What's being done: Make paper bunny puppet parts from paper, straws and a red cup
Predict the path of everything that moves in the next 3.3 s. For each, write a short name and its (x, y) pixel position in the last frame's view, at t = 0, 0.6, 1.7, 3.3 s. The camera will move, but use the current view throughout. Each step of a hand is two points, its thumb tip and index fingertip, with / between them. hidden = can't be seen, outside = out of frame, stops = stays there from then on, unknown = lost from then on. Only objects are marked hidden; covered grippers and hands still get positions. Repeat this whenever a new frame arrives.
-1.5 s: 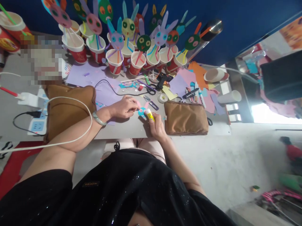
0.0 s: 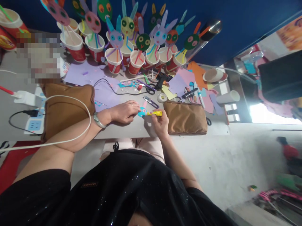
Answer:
yellow glue stick: (156, 114) (150, 114) (154, 112) (150, 108)
right hand: (152, 114)/(153, 112) (145, 114)/(146, 113) (151, 112)/(151, 111) (145, 110)/(149, 110)

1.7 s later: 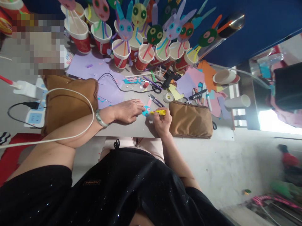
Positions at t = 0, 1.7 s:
right hand: (156, 112)/(156, 111) (150, 109)/(154, 110)

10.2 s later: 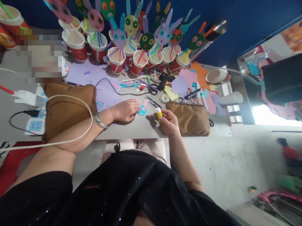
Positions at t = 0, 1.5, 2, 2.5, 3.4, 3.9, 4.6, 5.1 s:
yellow glue stick: (159, 114) (160, 101) stops
left hand: (134, 114)/(136, 117) (141, 108)/(139, 109) (136, 112)/(135, 114) (136, 112)/(134, 114) (138, 113)/(138, 113) stops
right hand: (158, 116)/(158, 111) (143, 108)/(144, 110) (144, 110)/(146, 112) (141, 111)/(146, 114) (142, 111)/(144, 113) (141, 111)/(144, 113) (143, 111)/(144, 113) (146, 115)/(145, 116)

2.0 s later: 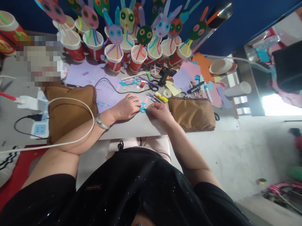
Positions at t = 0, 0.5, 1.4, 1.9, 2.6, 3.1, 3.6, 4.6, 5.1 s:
left hand: (138, 110)/(137, 112) (138, 110)/(136, 112) (139, 111)/(139, 111) (139, 111)/(140, 111) (138, 111)/(140, 112) (139, 111)/(140, 111) (138, 111)/(141, 111) (137, 108)/(138, 112) (130, 102)/(136, 105)
right hand: (146, 107)/(148, 110) (142, 108)/(148, 112) (144, 109)/(146, 111) (142, 109)/(146, 111) (144, 109)/(146, 111) (148, 113)/(147, 113) (142, 119)/(142, 111) (142, 117)/(143, 110) (142, 119)/(145, 116)

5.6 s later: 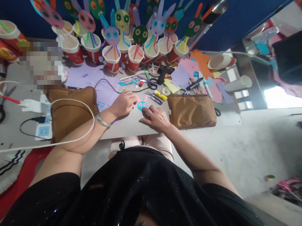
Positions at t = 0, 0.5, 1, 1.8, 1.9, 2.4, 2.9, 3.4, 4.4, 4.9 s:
left hand: (131, 102)/(136, 105) (136, 110)/(141, 111) (138, 110)/(141, 111) (138, 111)/(140, 110) (139, 110)/(141, 110) (138, 111)/(140, 111) (138, 109)/(139, 110) (138, 110)/(140, 111) (138, 111)/(141, 110) (132, 100)/(138, 102)

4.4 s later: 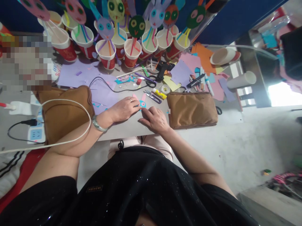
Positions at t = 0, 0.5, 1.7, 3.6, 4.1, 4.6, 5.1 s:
blue paper bunny head with pink ears: (142, 105) (140, 104) (140, 103) (137, 100) (137, 100) (137, 99) (136, 104)
left hand: (136, 110)/(139, 109) (129, 99)/(135, 101) (145, 123)/(141, 97) unknown
right hand: (138, 120)/(141, 109) (138, 121)/(140, 107) (142, 114)/(145, 115) unknown

